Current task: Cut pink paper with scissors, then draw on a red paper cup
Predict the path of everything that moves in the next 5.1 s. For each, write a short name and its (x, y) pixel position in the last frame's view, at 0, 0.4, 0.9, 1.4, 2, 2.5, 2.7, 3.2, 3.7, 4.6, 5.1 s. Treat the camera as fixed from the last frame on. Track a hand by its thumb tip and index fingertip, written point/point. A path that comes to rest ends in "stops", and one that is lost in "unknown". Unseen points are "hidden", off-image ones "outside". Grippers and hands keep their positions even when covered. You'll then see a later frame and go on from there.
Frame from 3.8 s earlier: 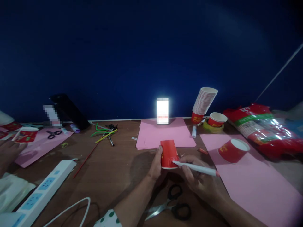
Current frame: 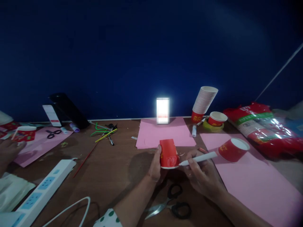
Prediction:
white marker with pink end: (198, 159) (200, 167) (195, 169) (195, 169) (195, 171) (195, 172) (194, 172) (195, 170) (196, 173) (197, 167) (197, 166)
right hand: (186, 158)/(188, 163) (188, 162)/(183, 160) (184, 164)/(181, 162) (184, 164)/(181, 162) (185, 166)/(182, 164) (185, 166)/(181, 164) (184, 165)/(180, 165) (185, 165)/(181, 165) (184, 168)/(182, 170) (185, 163)/(183, 166) (185, 162)/(184, 167)

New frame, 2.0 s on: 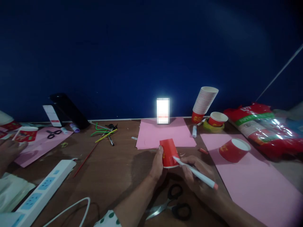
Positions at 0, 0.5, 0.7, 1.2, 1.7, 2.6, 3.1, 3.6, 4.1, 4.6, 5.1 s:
white marker with pink end: (196, 172) (195, 172) (195, 172) (196, 171) (197, 174) (198, 167) (197, 166) (197, 167) (196, 164) stops
right hand: (185, 166)/(182, 165) (185, 167)/(181, 165) (185, 166)/(181, 166) (185, 165)/(181, 165) (184, 169)/(182, 171) (186, 163)/(184, 167) stops

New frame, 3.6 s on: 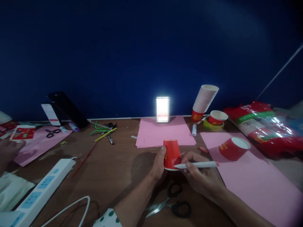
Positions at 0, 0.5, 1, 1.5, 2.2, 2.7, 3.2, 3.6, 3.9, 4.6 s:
white marker with pink end: (197, 165) (197, 162) (195, 162) (196, 162) (195, 165) (196, 157) (194, 159) (195, 162) (195, 162) (195, 159)
right hand: (184, 161)/(185, 168) (186, 158)/(186, 165) (185, 159)/(185, 165) (185, 159)/(185, 167) (184, 162)/(184, 168) (188, 157)/(186, 157) (183, 159)/(185, 161) (183, 162)/(184, 164) (185, 161)/(185, 164) (186, 158)/(185, 161)

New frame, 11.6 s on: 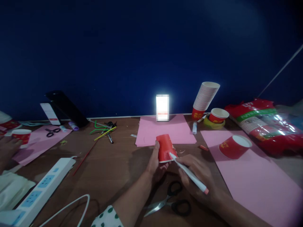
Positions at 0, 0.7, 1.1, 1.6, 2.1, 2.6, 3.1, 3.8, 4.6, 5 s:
white marker with pink end: (188, 173) (191, 171) (198, 162) (197, 158) stops
right hand: (183, 168)/(175, 164) (184, 167)/(177, 161) (188, 160)/(183, 157) (189, 155)/(185, 154) (190, 155)/(186, 156) (188, 154)/(185, 155) (188, 156)/(184, 156) (189, 156)/(186, 159) stops

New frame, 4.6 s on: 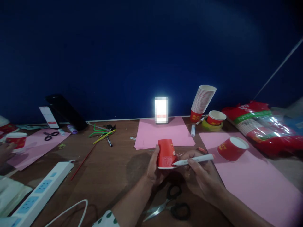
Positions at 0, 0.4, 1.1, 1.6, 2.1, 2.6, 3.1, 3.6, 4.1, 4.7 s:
left hand: (159, 145)/(173, 151) (159, 144)/(174, 150) (159, 145)/(173, 150) (159, 144)/(173, 150) (160, 145)/(174, 151) (159, 144)/(175, 152) (161, 145)/(177, 154) stops

